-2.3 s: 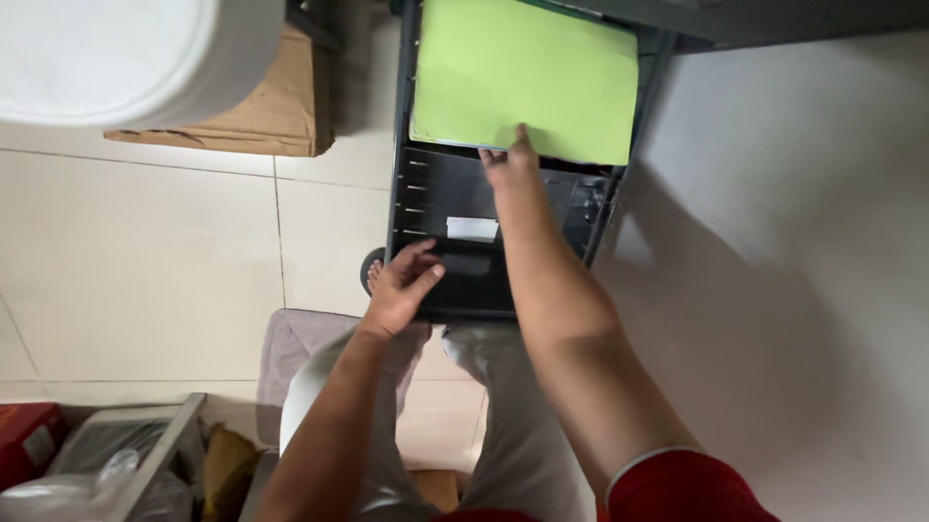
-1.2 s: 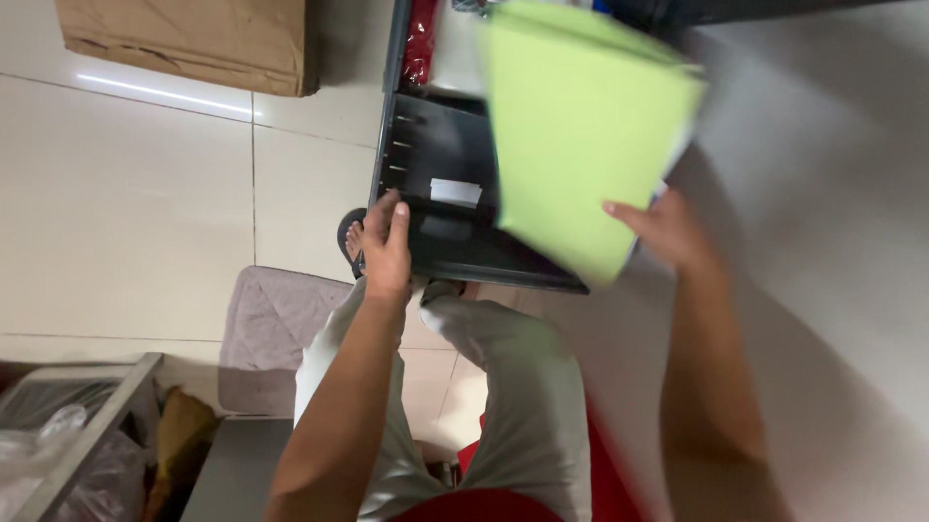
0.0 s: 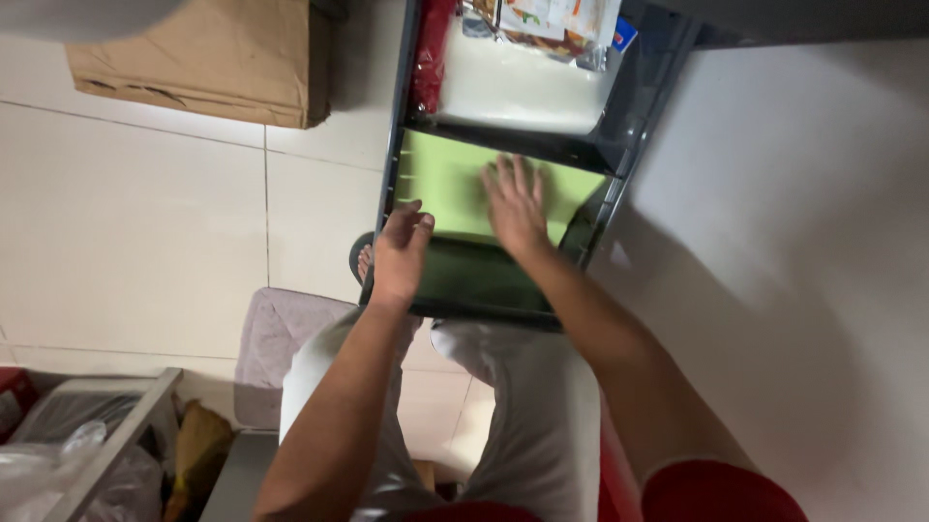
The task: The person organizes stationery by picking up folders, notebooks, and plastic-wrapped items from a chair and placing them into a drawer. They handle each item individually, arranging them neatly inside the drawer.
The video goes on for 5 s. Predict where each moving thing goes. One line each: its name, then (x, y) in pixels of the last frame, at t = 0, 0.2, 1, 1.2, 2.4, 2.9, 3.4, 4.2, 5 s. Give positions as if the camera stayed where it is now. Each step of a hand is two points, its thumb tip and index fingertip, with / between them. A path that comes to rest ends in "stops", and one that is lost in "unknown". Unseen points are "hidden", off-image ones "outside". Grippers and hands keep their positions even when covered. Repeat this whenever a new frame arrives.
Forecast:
left hand: (428, 221)/(420, 205) (435, 224)/(427, 208) outside outside outside unknown
right hand: (495, 202)/(486, 165) (499, 210)/(489, 169) outside outside outside unknown

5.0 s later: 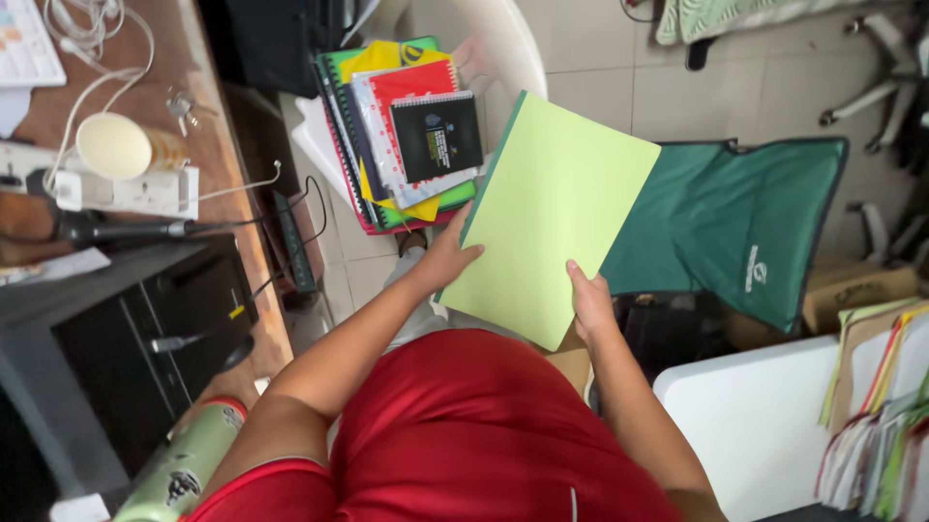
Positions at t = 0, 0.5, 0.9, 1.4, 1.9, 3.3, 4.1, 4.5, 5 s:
light green folder with dark green spine: (549, 218) (544, 224) (529, 229) (531, 252) (578, 363) outside outside outside outside
left hand: (482, 249)/(472, 199) (472, 235)/(473, 213) (462, 218)/(455, 217) (500, 240)/(507, 241) (572, 347)/(585, 358) outside outside outside (534, 493)/(534, 479)
right hand: (569, 261)/(565, 253) (564, 271)/(559, 263) (554, 276)/(549, 267) (582, 329)/(554, 313) (585, 489)/(580, 459) outside outside outside outside

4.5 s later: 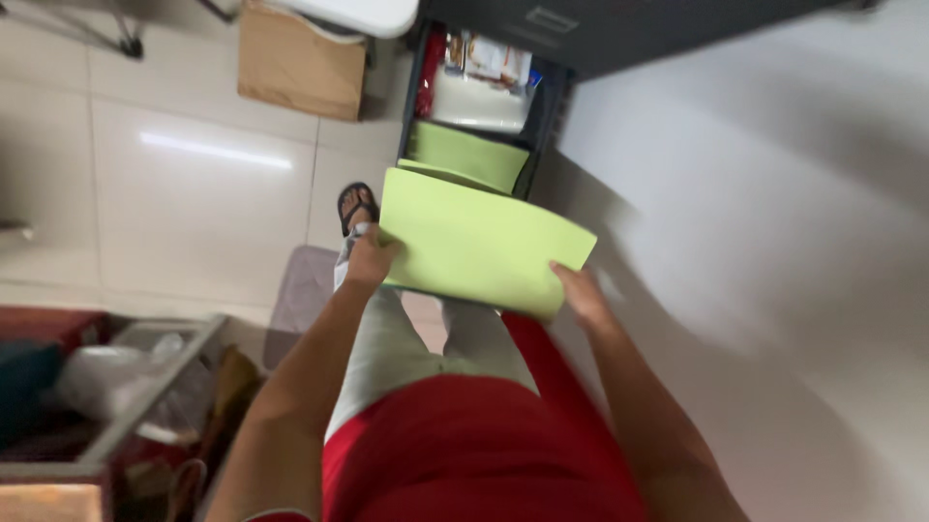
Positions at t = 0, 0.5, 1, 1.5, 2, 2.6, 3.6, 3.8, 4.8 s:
light green folder with dark green spine: (479, 242) (505, 182) (475, 173) (475, 169) (465, 163) (451, 163) (451, 163) (451, 163) hidden
left hand: (394, 243)/(386, 236) (435, 185)/(422, 175) (414, 175)/(414, 162) (412, 174)/(412, 163) (449, 207)/(436, 198) (447, 232)/(447, 225) (315, 383)/(306, 351) (191, 398)/(185, 366) outside
right hand: (552, 259)/(546, 255) (561, 200)/(561, 200) (525, 180)/(531, 178) (526, 179)/(529, 173) (483, 213)/(490, 198) (464, 232)/(459, 229) (377, 356)/(362, 339) (244, 361)/(240, 344) outside

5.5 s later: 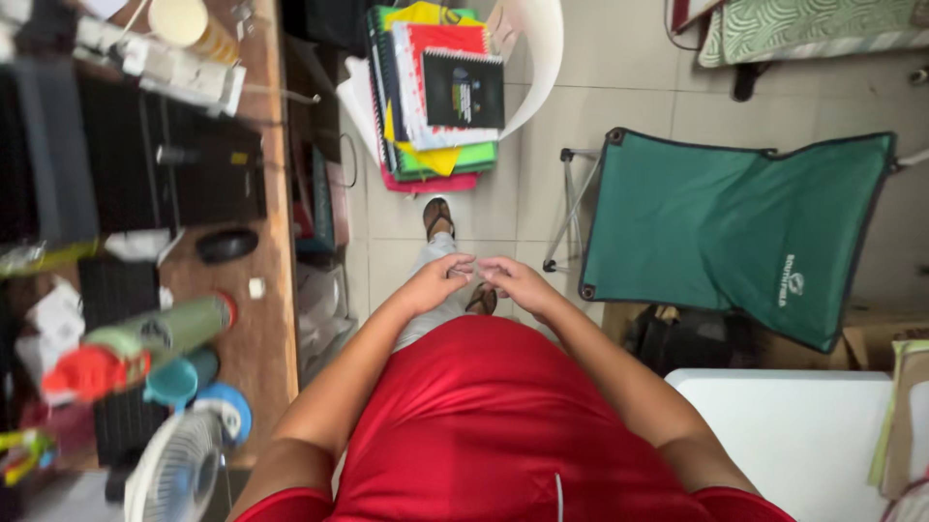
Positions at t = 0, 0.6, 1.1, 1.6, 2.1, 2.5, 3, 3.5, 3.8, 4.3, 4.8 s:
small black spiral notebook: (463, 90) (468, 86) (470, 115) (472, 105) (462, 119) (441, 135) (411, 134) (407, 152) (405, 164) (402, 175) (392, 170)
red and white plastic-wrapped 2024 calendar: (422, 65) (422, 65) (422, 65) (445, 71) (423, 141) (422, 182) (406, 188) (405, 204) (404, 213) (400, 225) (392, 220)
white plastic-wrapped spiral notebook: hidden hidden hidden hidden (457, 18) (457, 18) (464, 44) (459, 36) (454, 35) (448, 47) (457, 34)
left hand: (468, 280)/(472, 259) (453, 98)/(440, 53) (442, 92)/(435, 66) (445, 66)/(426, 12) (432, 102)/(426, 98) (407, 141)/(405, 136) (386, 149)/(382, 142) (382, 167)/(377, 161) (378, 180)/(374, 173) (374, 193)/(369, 187) (366, 189)/(361, 183)
right hand: (488, 276)/(480, 267) (480, 151)/(476, 154) (480, 133)/(479, 143) (479, 128)/(478, 141) (473, 130)/(475, 142) (482, 142)/(494, 142) (473, 122)/(501, 104) (466, 111)/(494, 94) (467, 112)/(478, 111) (455, 109)/(468, 110) (475, 98)/(470, 98)

